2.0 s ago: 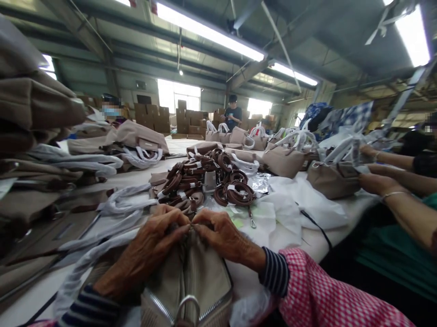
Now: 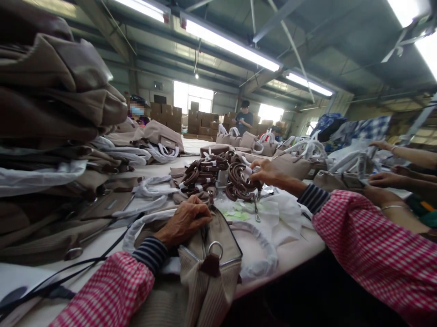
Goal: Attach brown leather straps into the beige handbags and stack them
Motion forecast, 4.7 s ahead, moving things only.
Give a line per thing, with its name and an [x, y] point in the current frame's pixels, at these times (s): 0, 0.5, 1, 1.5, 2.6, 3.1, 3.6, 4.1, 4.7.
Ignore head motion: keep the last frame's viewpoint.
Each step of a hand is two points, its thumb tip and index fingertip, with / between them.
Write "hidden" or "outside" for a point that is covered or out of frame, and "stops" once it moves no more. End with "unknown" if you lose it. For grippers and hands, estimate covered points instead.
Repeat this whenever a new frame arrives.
beige handbag with wrapped handles: [208, 259] [207, 263] [208, 262] [209, 266] [211, 271] [211, 269] [210, 268] [210, 268] [207, 266]
coiled brown leather strap: [234, 204] [233, 212] [231, 210] [227, 204] [233, 214] [232, 213] [232, 212] [232, 216] [237, 212]
left hand: [211, 218]/[209, 221] [211, 218]/[210, 222] [212, 218]/[210, 222] [211, 220]/[210, 222] [211, 223]/[209, 226] [209, 220]/[205, 226] [209, 217]/[203, 224] [207, 228]/[208, 223] [200, 214]/[205, 213]

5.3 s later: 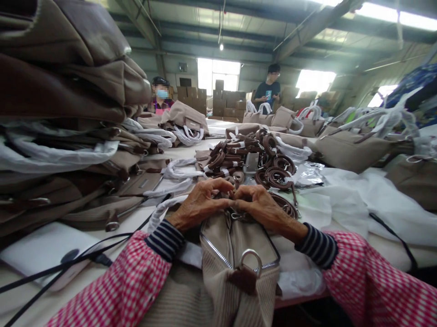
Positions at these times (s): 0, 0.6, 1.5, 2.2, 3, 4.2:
beige handbag with wrapped handles: [236, 263] [236, 264] [237, 258] [232, 239] [237, 237] [231, 251]
coiled brown leather strap: [281, 205] [271, 198] [273, 198] [286, 203] [288, 203] [294, 198]
left hand: [232, 203]/[234, 196] [234, 202]/[235, 203] [237, 198]/[237, 204] [236, 196]/[231, 204] [235, 197]/[229, 204] [219, 210]/[235, 193]
right hand: [235, 203]/[236, 207] [233, 200]/[235, 201] [239, 195]/[241, 198] [234, 193]/[237, 195] [234, 191]/[236, 188] [282, 207]/[290, 209]

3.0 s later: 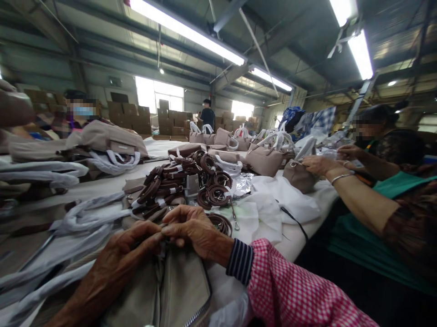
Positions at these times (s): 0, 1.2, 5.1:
beige handbag with wrapped handles: [167, 291] [158, 319] outside
left hand: [165, 236]/[163, 245] [143, 262]/[165, 231] outside
right hand: [157, 232]/[166, 224] [214, 231]/[221, 230] unknown

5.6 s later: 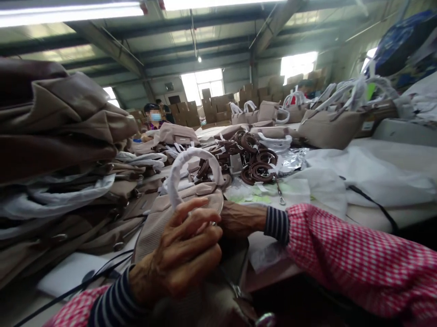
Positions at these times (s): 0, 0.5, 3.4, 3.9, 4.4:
beige handbag with wrapped handles: [188, 245] [202, 259] hidden hidden hidden
beige handbag with wrapped handles: [31, 71] [31, 71] outside [55, 156] [189, 175]
left hand: [212, 243]/[212, 258] [230, 240]/[233, 209] unknown

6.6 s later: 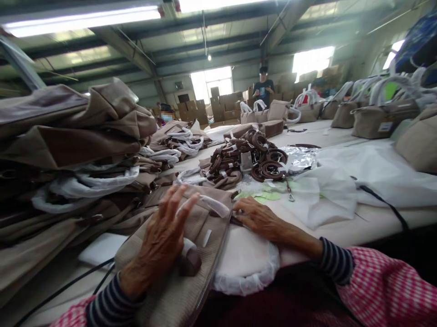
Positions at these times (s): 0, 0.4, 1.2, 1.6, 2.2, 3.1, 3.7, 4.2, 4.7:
beige handbag with wrapped handles: [183, 259] [182, 265] [197, 249] [198, 252] [193, 253] [186, 254] [189, 251] [205, 257] [199, 264]
left hand: [181, 224]/[196, 200] [207, 217]/[209, 210] [231, 196]/[221, 203] [222, 188]/[221, 189] [212, 183]/[210, 188] [213, 224]/[221, 225] [212, 208]/[215, 215] [211, 202]/[218, 210] [232, 234]/[226, 239]
right hand: [239, 216]/[235, 217] [238, 220]/[232, 220] [228, 194]/[230, 197] [228, 192]/[229, 197] [226, 237]/[229, 247] [226, 225]/[224, 232] [223, 225]/[226, 232] [233, 219]/[234, 224] unknown

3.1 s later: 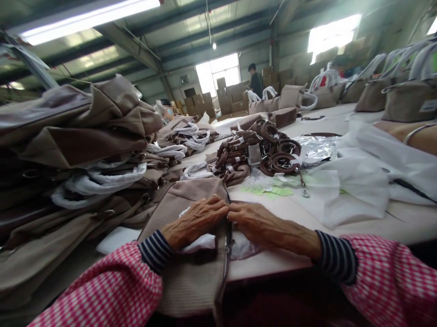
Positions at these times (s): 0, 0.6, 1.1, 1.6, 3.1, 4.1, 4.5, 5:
beige handbag with wrapped handles: [193, 250] [195, 246] [211, 253] [204, 261] [218, 227] [219, 241] [221, 243] [219, 224]
left hand: [219, 220]/[227, 221] [218, 203]/[221, 210] [216, 197]/[224, 206] [238, 231]/[232, 236] [215, 192]/[218, 186] [208, 192]/[216, 186] [208, 192]/[217, 187] [220, 205]/[226, 211]
right hand: [233, 221]/[230, 228] [230, 221]/[233, 228] [239, 215]/[241, 220] unknown

